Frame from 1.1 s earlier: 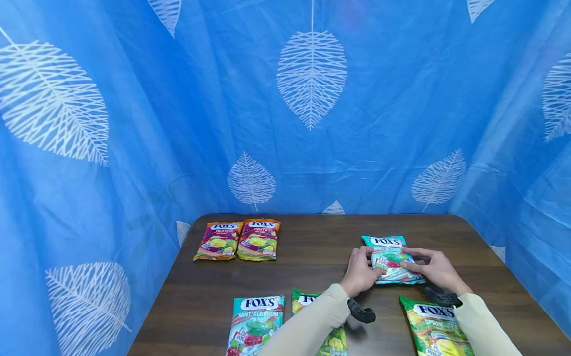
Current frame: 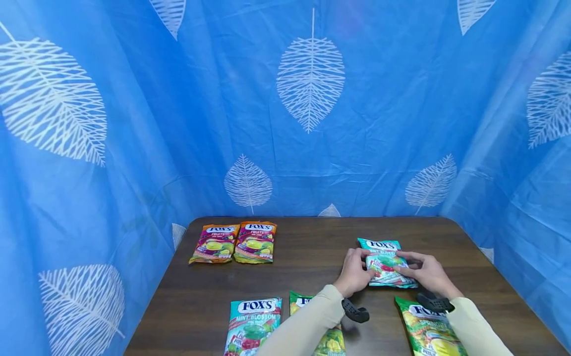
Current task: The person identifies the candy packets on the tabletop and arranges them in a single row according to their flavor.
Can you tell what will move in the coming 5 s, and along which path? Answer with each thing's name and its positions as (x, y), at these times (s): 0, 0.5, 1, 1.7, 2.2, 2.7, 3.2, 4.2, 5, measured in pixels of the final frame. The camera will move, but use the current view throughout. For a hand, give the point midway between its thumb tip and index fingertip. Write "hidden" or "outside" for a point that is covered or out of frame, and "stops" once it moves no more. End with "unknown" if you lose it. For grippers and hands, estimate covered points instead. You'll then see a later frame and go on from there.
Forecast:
teal Fox's Mint Blossom candy packet: (386, 263) (380, 267) (368, 266) (348, 263) (330, 253) (312, 247) (303, 243) (298, 243) (298, 243)
left hand: (377, 263) (370, 266) (357, 266) (335, 262) (316, 252) (300, 246) (291, 242) (287, 243) (287, 243)
right hand: (399, 262) (393, 265) (382, 265) (365, 263) (347, 254) (328, 246) (317, 243) (312, 244) (311, 245)

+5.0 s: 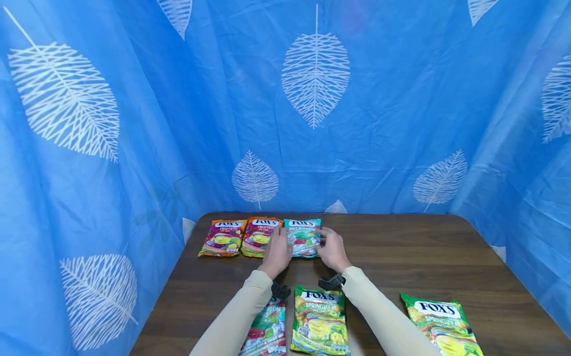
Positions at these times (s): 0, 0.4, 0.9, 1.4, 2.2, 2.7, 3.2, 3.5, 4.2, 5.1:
left hand: (293, 239) (295, 236) (289, 243) (277, 256) (253, 287) (245, 309) (244, 319) (246, 322) (249, 320) (251, 317)
right hand: (317, 240) (316, 238) (303, 244) (294, 259) (284, 291) (279, 305) (275, 322) (274, 325) (273, 329) (273, 324)

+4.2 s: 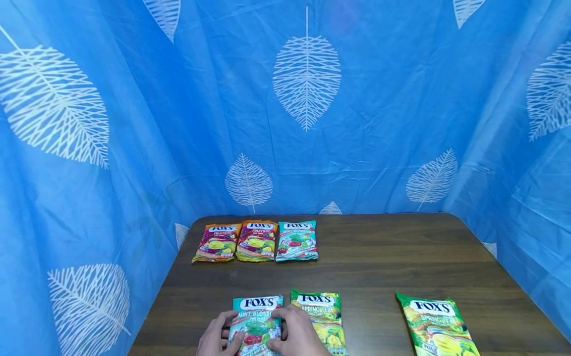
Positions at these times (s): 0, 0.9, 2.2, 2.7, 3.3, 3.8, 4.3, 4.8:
teal Fox's Mint Blossom candy packet: (256, 327) (258, 326) (274, 321) (293, 316) (314, 305) (329, 290) (338, 278) (341, 263)
left hand: (245, 325) (247, 321) (266, 313) (286, 308) (306, 298) (320, 282) (328, 270) (332, 256)
right hand: (270, 332) (270, 328) (287, 317) (307, 313) (328, 302) (342, 289) (353, 276) (357, 263)

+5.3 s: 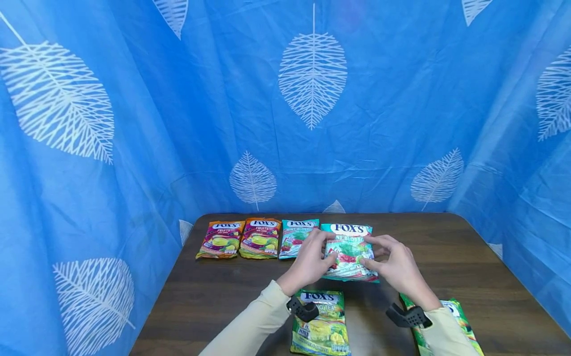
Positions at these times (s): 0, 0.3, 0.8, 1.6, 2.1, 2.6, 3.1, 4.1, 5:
teal Fox's Mint Blossom candy packet: (348, 253) (349, 248) (350, 241) (347, 237) stops
left hand: (340, 246) (341, 241) (342, 235) (338, 231) (336, 234) (336, 235) (336, 236) (332, 234) (318, 263)
right hand: (365, 251) (367, 246) (367, 240) (361, 236) (360, 237) (359, 238) (359, 239) (362, 237) (346, 256)

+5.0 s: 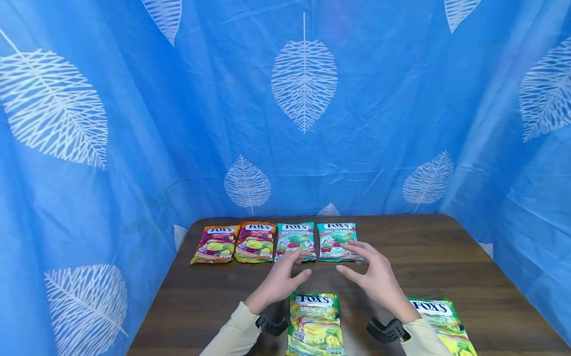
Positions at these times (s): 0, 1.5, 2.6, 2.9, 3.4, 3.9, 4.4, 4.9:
green Fox's Spring Tea candy packet: (315, 324) (315, 324) (314, 324) (315, 324) (316, 324) (318, 323) (326, 319) (342, 308)
left hand: (313, 264) (297, 318) (304, 317) (304, 318) (305, 319) (308, 318) (316, 313) (331, 300)
right hand: (340, 256) (330, 318) (330, 319) (329, 321) (330, 322) (332, 322) (341, 317) (356, 303)

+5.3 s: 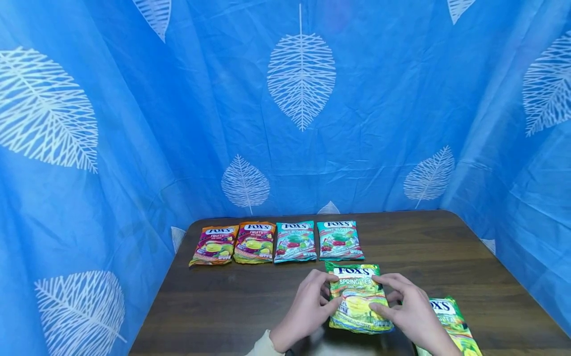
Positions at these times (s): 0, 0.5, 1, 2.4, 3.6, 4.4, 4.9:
green Fox's Spring Tea candy packet: (358, 297) (366, 284) (375, 270) (384, 240) stops
left hand: (344, 292) (352, 279) (359, 265) (372, 237) stops
right hand: (372, 293) (381, 281) (388, 266) (398, 238) stops

